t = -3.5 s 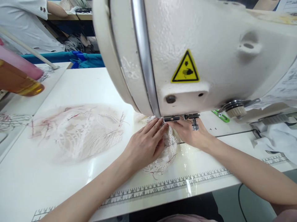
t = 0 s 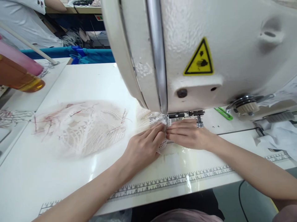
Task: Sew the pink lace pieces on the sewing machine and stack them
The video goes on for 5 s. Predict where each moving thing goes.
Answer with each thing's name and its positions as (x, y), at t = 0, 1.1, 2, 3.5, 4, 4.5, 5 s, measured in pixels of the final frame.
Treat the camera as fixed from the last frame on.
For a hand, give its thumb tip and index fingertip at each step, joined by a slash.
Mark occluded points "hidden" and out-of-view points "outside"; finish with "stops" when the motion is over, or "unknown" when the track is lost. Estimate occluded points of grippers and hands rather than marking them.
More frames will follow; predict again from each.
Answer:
pale pink lace piece: (157, 128) (158, 126) (160, 124) (156, 120) stops
left hand: (158, 139)/(165, 138) (162, 136)/(168, 123) (164, 134)/(172, 124) (162, 134)/(166, 123) (165, 133)/(167, 122) (168, 132)/(169, 121) (165, 135)/(168, 130)
right hand: (173, 137)/(168, 139) (175, 129)/(169, 130) (177, 125)/(173, 126) (177, 128)/(170, 132) (180, 124)/(173, 126) (179, 123)/(172, 125) (182, 122)/(175, 124)

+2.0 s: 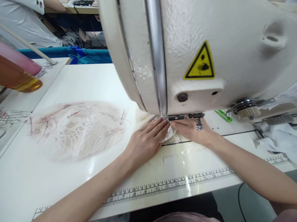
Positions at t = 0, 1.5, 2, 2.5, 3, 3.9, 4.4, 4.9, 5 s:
pale pink lace piece: (159, 125) (155, 122) (154, 122) (154, 121) (154, 122) (152, 119) (150, 118) stops
left hand: (163, 136)/(171, 126) (161, 136)/(165, 125) (164, 135)/(167, 124) (168, 134)/(168, 123) (165, 137)/(167, 132) (161, 134)/(166, 125) (164, 134)/(167, 124) stops
right hand: (177, 127)/(172, 128) (177, 130)/(169, 134) (179, 126)/(173, 128) (178, 124)/(172, 126) (181, 123)/(174, 126) (175, 130)/(165, 133) (177, 126)/(170, 130) (180, 124)/(169, 125) (179, 123)/(168, 124)

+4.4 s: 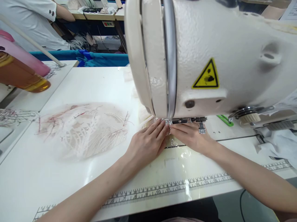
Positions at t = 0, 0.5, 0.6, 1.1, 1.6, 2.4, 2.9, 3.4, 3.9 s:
pale pink lace piece: (153, 120) (151, 119) (152, 118) (152, 117) (149, 117) (148, 116) (147, 113) (151, 110) (155, 108)
left hand: (166, 136)/(169, 126) (167, 136)/(170, 125) (167, 136)/(170, 125) (167, 135)/(171, 125) (167, 136)/(169, 125) (167, 134)/(168, 122) (166, 130)/(166, 121) unknown
right hand: (179, 129)/(172, 132) (183, 127)/(171, 128) (181, 126)/(171, 127) (177, 125)/(171, 125) (172, 135)/(171, 126) (173, 133)/(170, 123) (177, 127)/(175, 122) (183, 126)/(177, 121) (181, 128)/(175, 121)

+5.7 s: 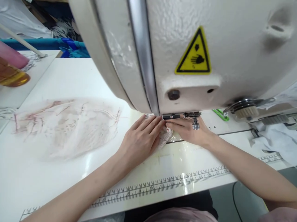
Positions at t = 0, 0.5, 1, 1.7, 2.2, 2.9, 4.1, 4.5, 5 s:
pale pink lace piece: (158, 131) (156, 130) (156, 128) (154, 128) (157, 130) (155, 129) (155, 126) (154, 124) (152, 122)
left hand: (161, 133)/(166, 121) (160, 133)/(166, 120) (159, 140)/(162, 128) (153, 146)/(153, 133) (153, 131)/(157, 136) (158, 136)/(168, 125) (159, 134)/(167, 122) (157, 135)/(164, 128) (156, 132)/(160, 127)
right hand: (178, 126)/(165, 126) (176, 125)/(167, 125) (177, 122)/(170, 125) (172, 130)/(169, 135) (174, 130)/(166, 132) (172, 131)/(166, 137) (174, 128)/(170, 129) (174, 125)/(168, 127) (168, 130)/(162, 133)

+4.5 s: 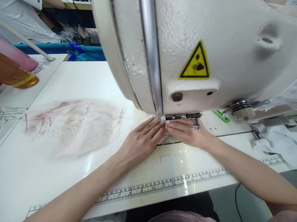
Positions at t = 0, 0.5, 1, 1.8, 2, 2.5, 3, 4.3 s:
left hand: (159, 135)/(166, 129) (158, 133)/(162, 128) (157, 136)/(159, 141) (152, 138)/(163, 125) (154, 138)/(164, 125) (160, 140)/(166, 126) (161, 137)/(167, 124) (155, 135)/(154, 137)
right hand: (176, 126)/(170, 128) (170, 130)/(163, 133) (169, 130)/(165, 132) (168, 133)/(162, 137) (170, 132)/(164, 135) (173, 130)/(169, 131) (176, 126)/(171, 129) (168, 136)/(167, 140)

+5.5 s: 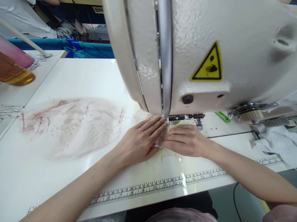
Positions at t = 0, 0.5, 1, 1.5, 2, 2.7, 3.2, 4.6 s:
pale pink lace piece: (155, 127) (154, 127) (153, 126) (154, 124) (151, 121) (150, 118) stops
left hand: (160, 142)/(167, 125) (157, 141)/(166, 124) (162, 141)/(168, 123) (162, 140)/(169, 123) (163, 139)/(169, 131) (158, 132)/(163, 127) (159, 131)/(163, 125) (156, 133)/(168, 124)
right hand: (169, 142)/(164, 145) (166, 142)/(163, 146) (173, 136)/(168, 141) (177, 130)/(175, 136) (174, 131)/(173, 134) (171, 131)/(166, 135) (174, 128)/(169, 130) (173, 124)/(169, 120)

